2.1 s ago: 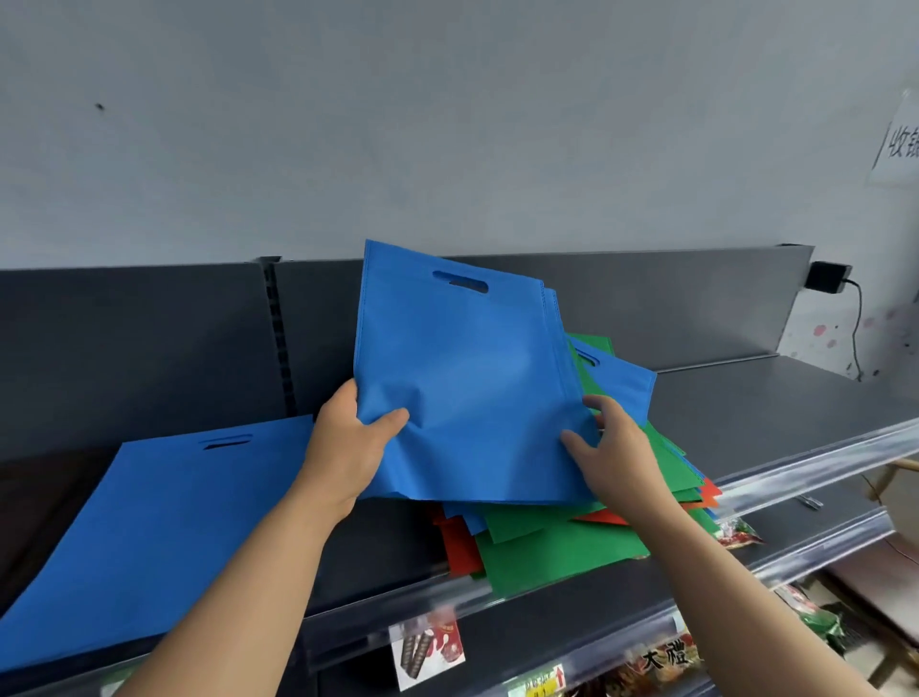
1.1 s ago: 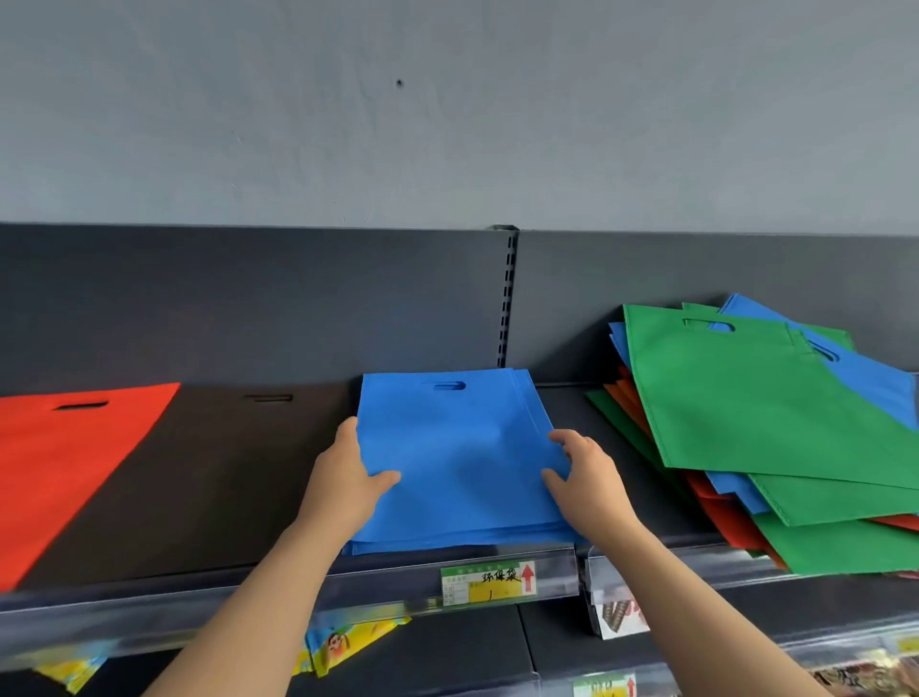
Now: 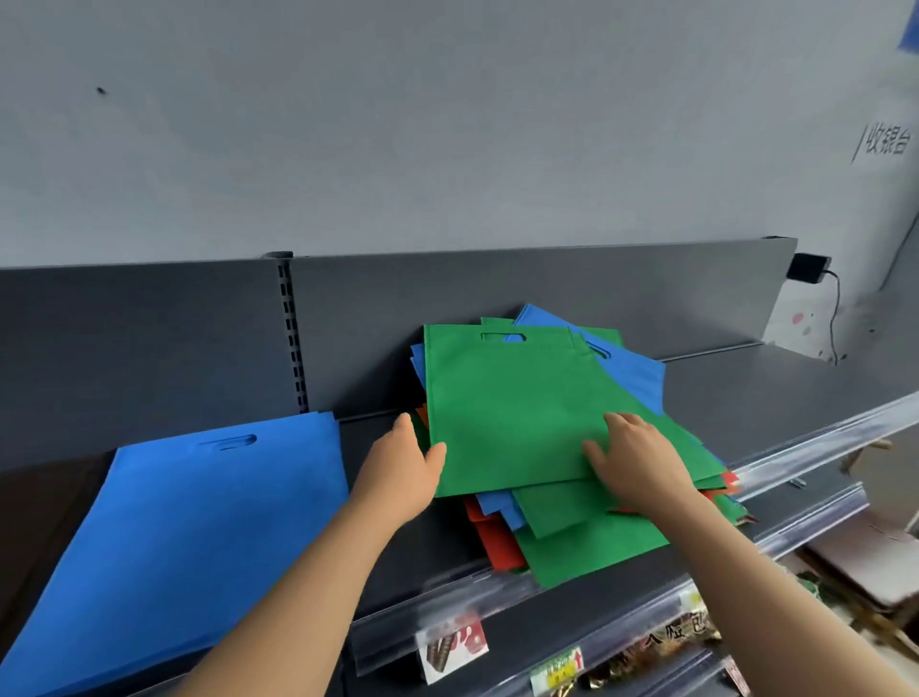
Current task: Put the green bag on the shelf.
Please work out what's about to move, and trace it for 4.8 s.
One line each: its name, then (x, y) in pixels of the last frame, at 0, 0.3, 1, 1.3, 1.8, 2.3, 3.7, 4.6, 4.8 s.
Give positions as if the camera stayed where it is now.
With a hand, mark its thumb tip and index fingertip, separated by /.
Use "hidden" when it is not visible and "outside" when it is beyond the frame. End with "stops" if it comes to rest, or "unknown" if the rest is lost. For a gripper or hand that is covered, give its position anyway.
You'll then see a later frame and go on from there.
green fabric bag: (524, 410) (516, 412) (525, 433) (513, 443) (413, 450) (156, 519) outside outside outside
left hand: (440, 437)/(405, 411) (464, 430)/(450, 420) (488, 460)/(462, 446) (460, 450)/(441, 440) (331, 478)/(307, 472) outside unknown
right hand: (586, 440)/(607, 429) (607, 439)/(622, 406) (628, 443)/(639, 404) (616, 437)/(619, 416) (510, 439)/(509, 419) (249, 491)/(245, 472) outside outside outside

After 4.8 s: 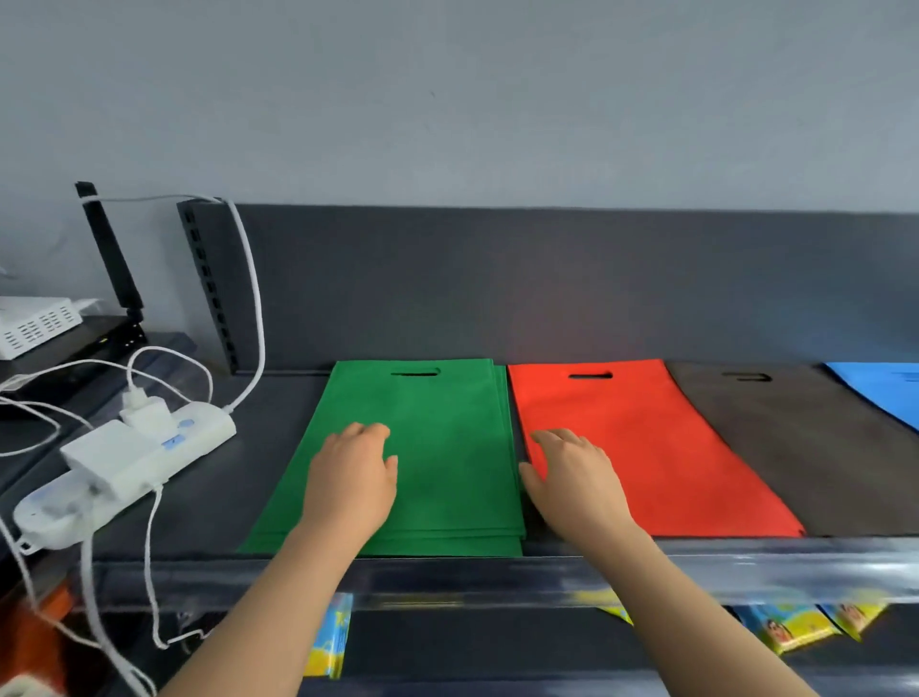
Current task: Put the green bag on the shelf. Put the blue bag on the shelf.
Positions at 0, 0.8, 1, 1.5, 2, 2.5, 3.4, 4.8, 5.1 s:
left hand: (395, 447)/(385, 418) (905, 472)/(874, 445) outside outside outside outside outside outside outside
right hand: (527, 454)/(532, 436) outside outside outside outside outside outside outside outside

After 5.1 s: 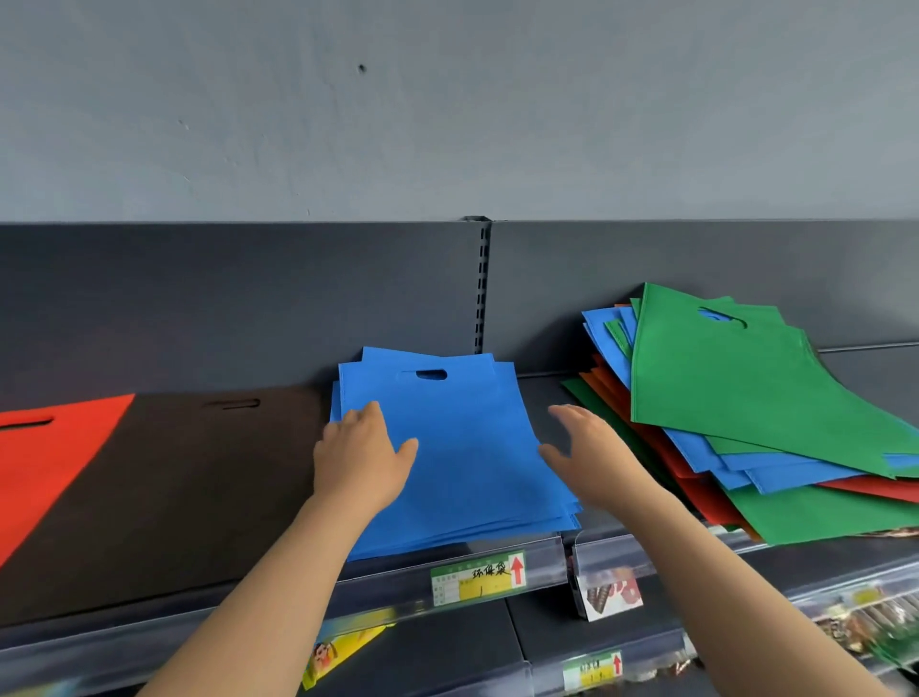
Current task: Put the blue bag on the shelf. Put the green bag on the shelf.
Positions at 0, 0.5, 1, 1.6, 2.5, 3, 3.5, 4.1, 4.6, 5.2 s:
green fabric bag: (747, 381) (747, 381) (747, 392) (745, 388) (734, 382) (606, 393) (283, 462) outside outside outside
left hand: (412, 430)/(374, 407) (606, 400)/(581, 374) (667, 398)/(644, 395) (674, 401)/(653, 386) (648, 395)/(640, 390) (523, 415)/(510, 417) (177, 521)/(153, 496) outside outside outside
right hand: (538, 441)/(551, 399) (741, 408)/(757, 384) (814, 430)/(796, 410) (824, 426)/(830, 401) (807, 405)/(798, 372) (675, 401)/(662, 371) (411, 437)/(401, 400) (45, 502)/(40, 460) outside outside

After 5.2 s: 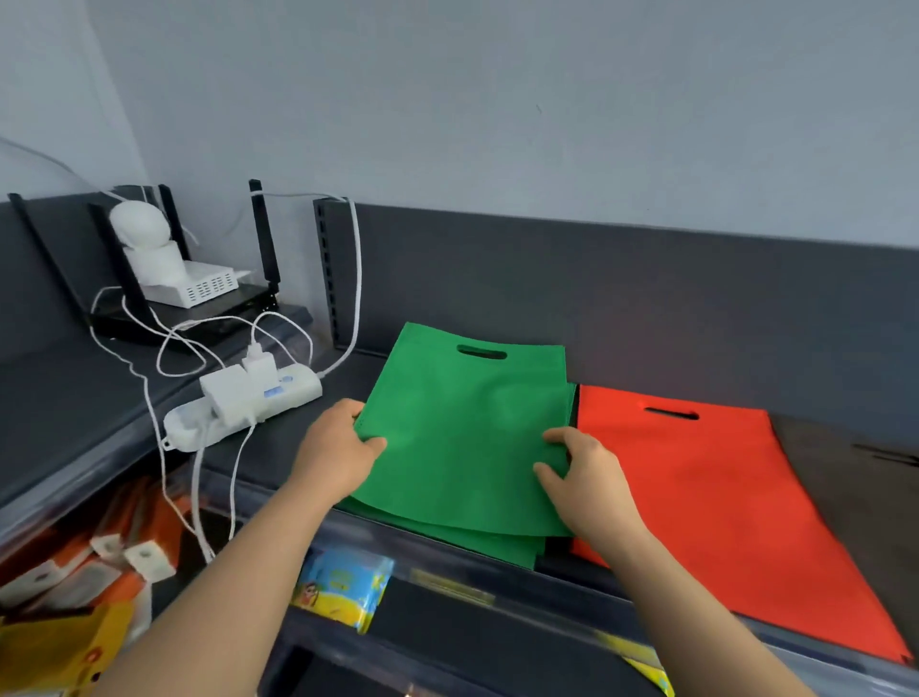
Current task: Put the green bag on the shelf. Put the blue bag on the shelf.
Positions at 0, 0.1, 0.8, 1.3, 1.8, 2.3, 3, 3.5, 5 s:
left hand: (383, 435)/(375, 416) (377, 443)/(370, 425) (449, 427)/(443, 396) (692, 483)/(683, 453) outside outside outside outside outside
right hand: (539, 463)/(546, 430) (531, 469)/(543, 438) (569, 457)/(580, 433) (818, 533)/(823, 502) outside outside unknown

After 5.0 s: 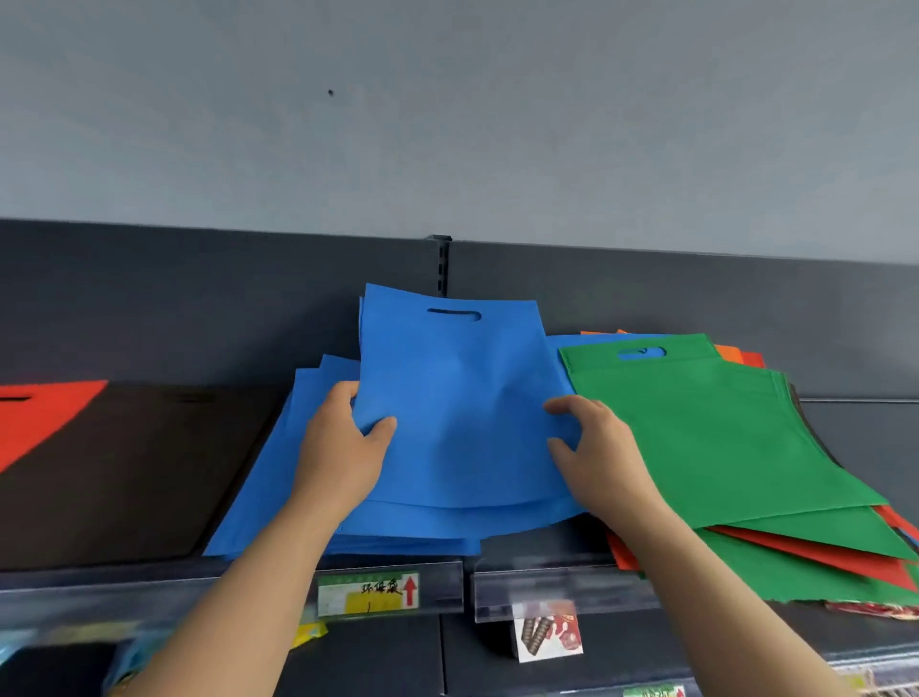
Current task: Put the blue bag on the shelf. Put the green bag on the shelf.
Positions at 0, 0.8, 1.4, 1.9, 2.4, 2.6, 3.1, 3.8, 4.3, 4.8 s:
blue fabric bag: (459, 407) (375, 453) (357, 455) (357, 455) (357, 455) (357, 455) (357, 455) (357, 455) hidden hidden
green fabric bag: (704, 438) (704, 438) (704, 438) (658, 431) (652, 441) (653, 442) (637, 439) (419, 425) (346, 468) (311, 445)
blue fabric bag: (574, 345) (574, 345) (574, 345) (754, 388) (752, 407) (747, 401) (719, 359) (513, 349) (438, 408) (481, 402)
left hand: (389, 410)/(376, 389) (302, 454)/(286, 413) (576, 441)/(558, 415) (618, 437)/(570, 413) (586, 447)/(569, 435) (593, 453)/(572, 435) (559, 452)/(547, 434) (349, 435)/(342, 414) (292, 478)/(288, 453) (246, 447)/(247, 446)
right hand: (558, 435)/(547, 400) (461, 475)/(463, 442) (708, 454)/(731, 446) (739, 465)/(739, 461) (753, 468)/(766, 459) (747, 471)/(751, 436) (748, 445)/(719, 417) (540, 439)/(521, 410) (480, 486)/(466, 458) (433, 472)/(447, 440)

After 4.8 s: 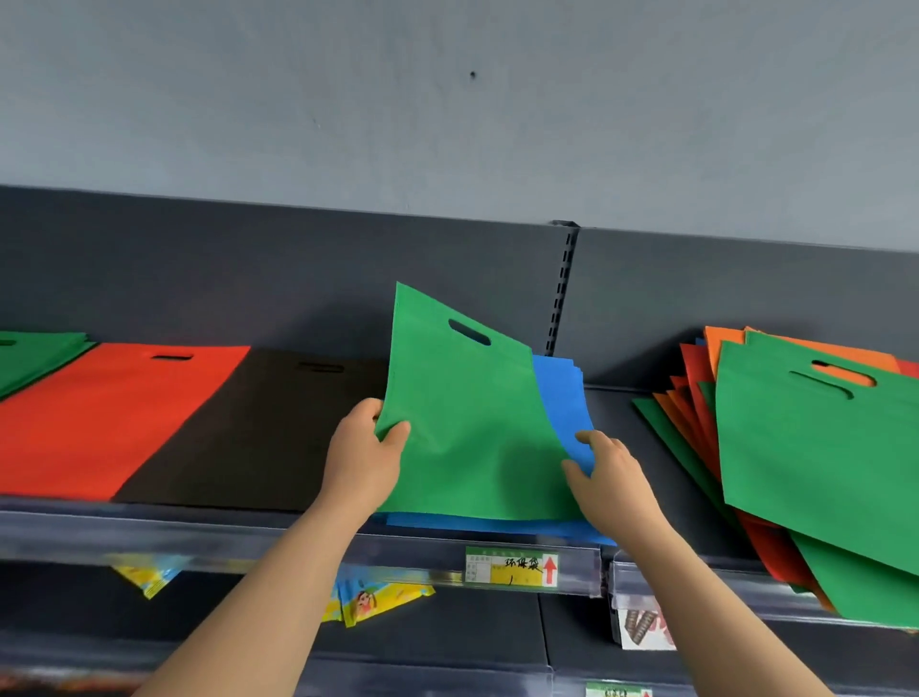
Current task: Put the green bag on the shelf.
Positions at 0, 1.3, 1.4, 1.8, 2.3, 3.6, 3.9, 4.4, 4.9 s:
green fabric bag: (471, 424) outside outside outside outside outside hidden hidden hidden
green fabric bag: (826, 453) (826, 453) (826, 453) (826, 453) (826, 453) (826, 453) (826, 453) (826, 453) (811, 470)
left hand: (403, 420)/(404, 419) outside outside outside outside (29, 410)/(63, 383) (236, 451)/(264, 422) (554, 444)/(564, 425) (731, 436)/(700, 407)
right hand: (569, 459)/(577, 428) (77, 396)/(68, 379) (56, 392)/(46, 373) outside outside (104, 433)/(153, 401) (333, 503)/(384, 459) (703, 519)/(730, 499) outside

